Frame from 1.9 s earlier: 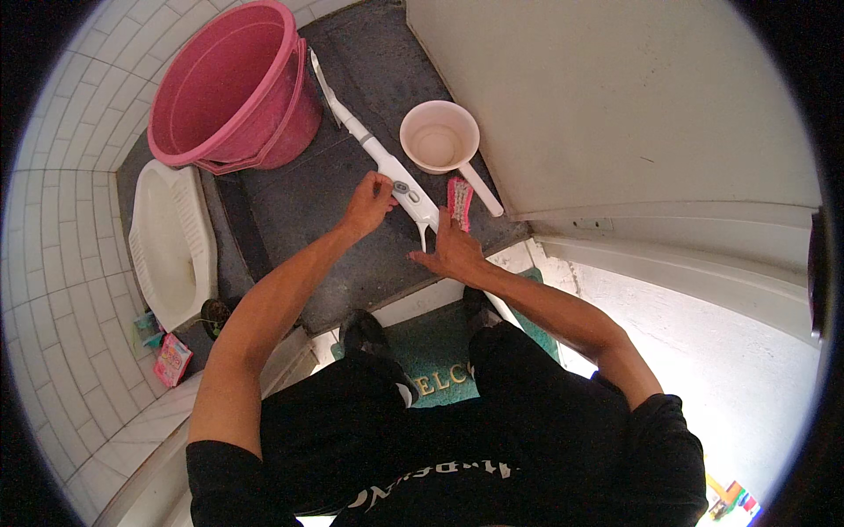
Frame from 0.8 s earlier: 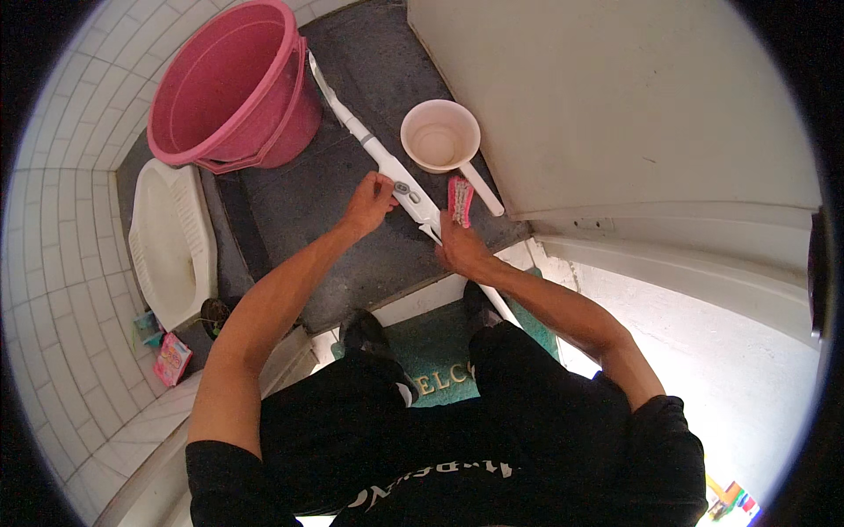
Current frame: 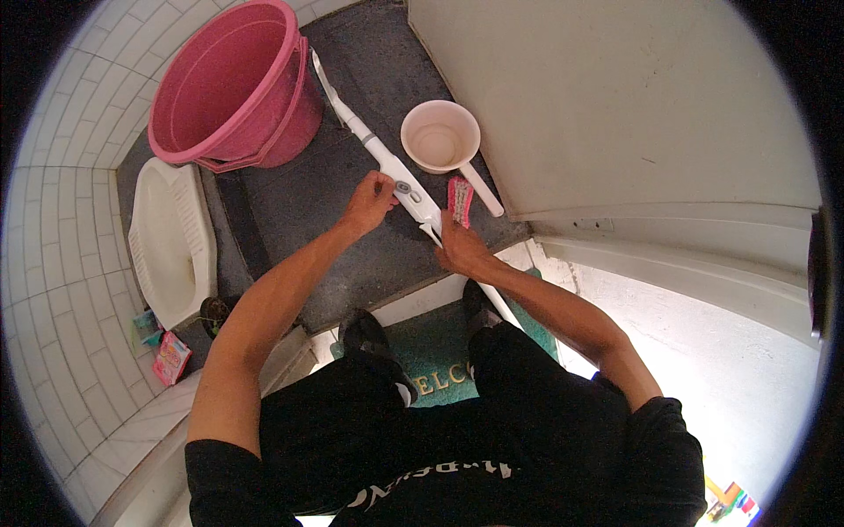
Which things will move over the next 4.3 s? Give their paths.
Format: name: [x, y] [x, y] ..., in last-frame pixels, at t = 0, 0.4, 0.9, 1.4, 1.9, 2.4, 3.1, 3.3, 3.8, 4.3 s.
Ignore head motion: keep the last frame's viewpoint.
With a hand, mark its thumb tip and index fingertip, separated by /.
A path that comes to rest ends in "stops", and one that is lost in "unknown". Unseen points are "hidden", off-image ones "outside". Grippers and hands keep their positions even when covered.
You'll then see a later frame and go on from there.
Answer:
pale pink water dipper: [440, 138] [440, 138] [440, 138] [441, 137] [447, 152] [444, 159] [444, 159] [444, 159] [449, 147] [439, 130]
left hand: [393, 180]/[391, 184] [393, 180]/[391, 185] [394, 180]/[391, 184] [392, 181]/[391, 185] [392, 179]/[391, 184] [393, 179]/[393, 184] [394, 180]/[393, 184] [394, 179]/[393, 184] [393, 179]/[393, 183] [410, 189]/[393, 188]
right hand: [435, 253]/[447, 223] [427, 254]/[447, 220] [432, 244]/[449, 220] [456, 168]/[462, 185] [472, 196]/[481, 190] [474, 207]/[483, 198] [475, 210]/[483, 196] [473, 211]/[483, 196] [472, 193]/[481, 190] [457, 165]/[463, 183]

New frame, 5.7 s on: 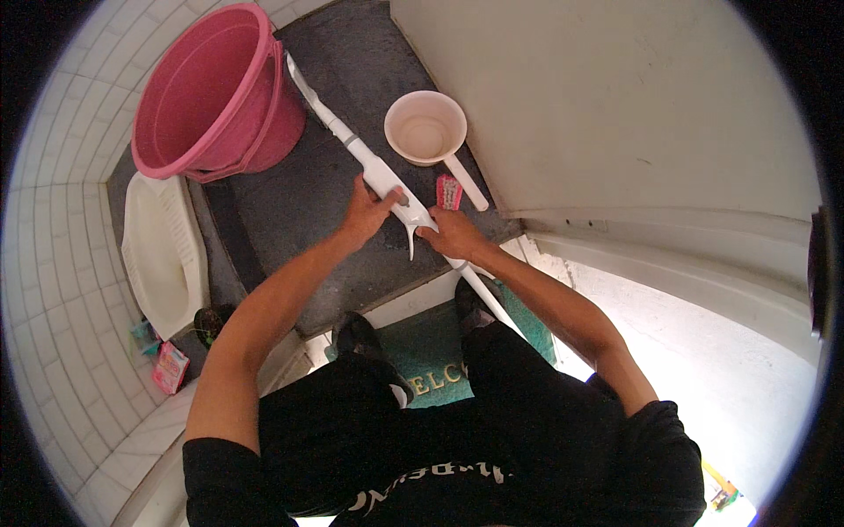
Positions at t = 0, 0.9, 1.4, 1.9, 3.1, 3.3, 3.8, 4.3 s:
white spray squeegee: [397, 194] [394, 194] [406, 193] [439, 94] [402, 58] [390, 51] [364, 41] [358, 38]
left hand: [406, 194]/[376, 175] [392, 239]/[391, 243] [364, 229]/[346, 207] [354, 216]/[346, 202] [348, 219]/[341, 199] [349, 222]/[342, 203] [273, 52]/[345, 34] [351, 89]/[414, 106]
right hand: [418, 231]/[428, 222] [416, 234]/[427, 223] [430, 238]/[439, 226] [470, 186]/[477, 155] [451, 191]/[457, 139] [445, 193]/[452, 135] [419, 160]/[449, 86] [412, 152]/[453, 65]

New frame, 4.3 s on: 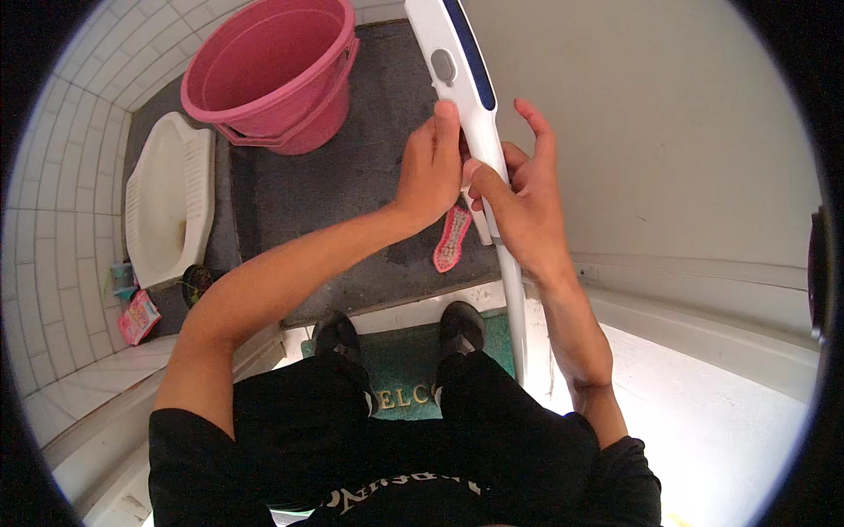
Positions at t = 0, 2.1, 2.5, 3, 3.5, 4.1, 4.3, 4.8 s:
white spray squeegee: [455, 59] [536, 2] hidden hidden hidden hidden hidden hidden
left hand: [437, 98]/[474, 131] [306, 126]/[278, 148] unknown
right hand: [472, 166]/[520, 108] [510, 58]/[527, 115] unknown

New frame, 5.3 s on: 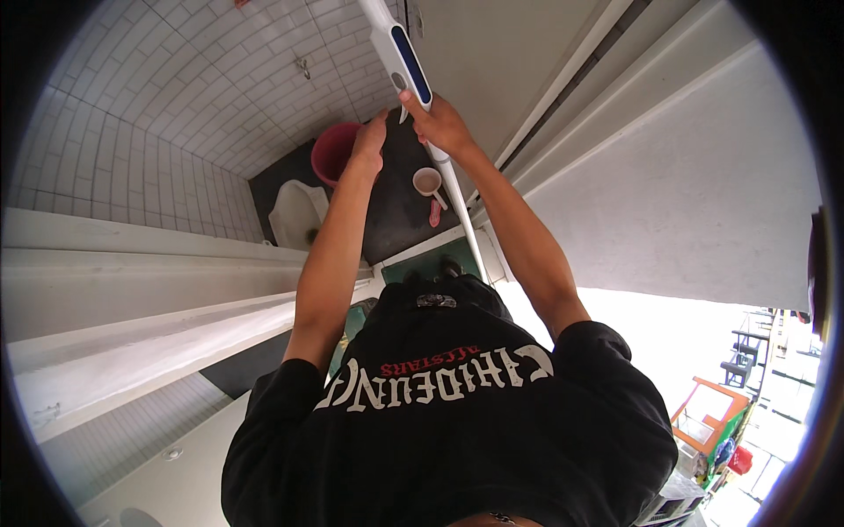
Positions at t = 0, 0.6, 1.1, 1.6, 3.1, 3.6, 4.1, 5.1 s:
white spray squeegee: [402, 71] [399, 71] [403, 70] [403, 70] [511, 243] [512, 310] [517, 411] [504, 422]
left hand: [384, 108]/[388, 115] [375, 118]/[373, 111] [404, 132]/[392, 114] [410, 121]/[402, 113] [460, 239]/[446, 219] [447, 253]/[448, 233] [442, 262]/[442, 245] [458, 249]/[458, 236]
right hand: [401, 92]/[415, 115] [398, 92]/[412, 113] [402, 92]/[417, 115] [400, 95]/[413, 116] [497, 270]/[506, 264] [494, 321]/[503, 317] [500, 396]/[500, 396] [497, 404]/[492, 403]

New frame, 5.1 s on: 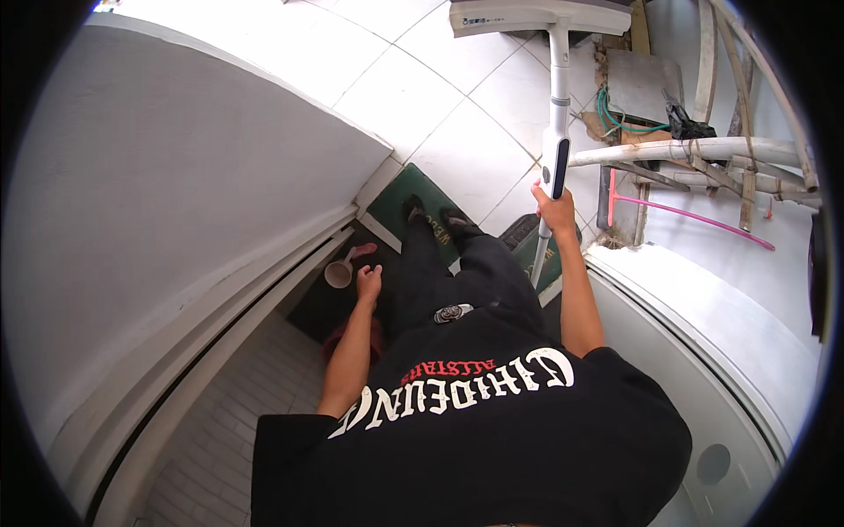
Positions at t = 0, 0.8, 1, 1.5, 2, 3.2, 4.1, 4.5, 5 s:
white spray squeegee: [555, 166] [528, 155] [518, 153] [489, 122] [495, 19] hidden hidden hidden hidden
left hand: [379, 263]/[366, 262] [419, 185]/[431, 207] [450, 163]/[449, 169] [491, 142]/[475, 120] [454, 36]/[467, 47] outside unknown
right hand: [534, 186]/[535, 188] [517, 175]/[521, 178] [512, 172]/[516, 175] [488, 145]/[492, 140] [485, 41]/[487, 47] unknown

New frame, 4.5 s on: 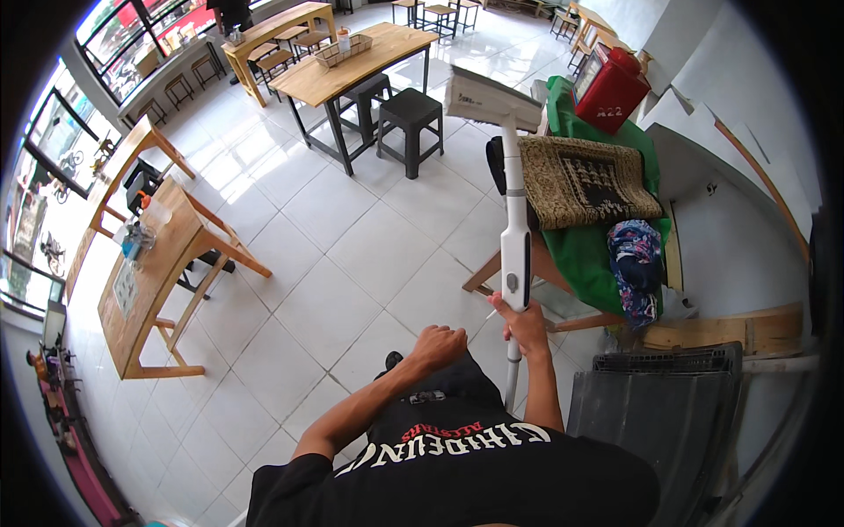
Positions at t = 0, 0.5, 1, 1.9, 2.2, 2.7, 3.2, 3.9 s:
white spray squeegee: [516, 270] [515, 164] [488, 134] [549, 71] [551, 54] [542, 25] [529, 2] outside
left hand: [465, 341]/[456, 342] [446, 178]/[445, 186] [438, 120]/[436, 125] [504, 57]/[502, 62] [500, 40]/[498, 44] [523, 19]/[522, 24] [529, 4]/[530, 7] outside
right hand: [495, 297]/[497, 302] [493, 171]/[491, 179] [474, 131]/[476, 139] [537, 69]/[538, 75] [541, 52]/[541, 57] [535, 24]/[537, 30] [530, 0]/[532, 8] outside

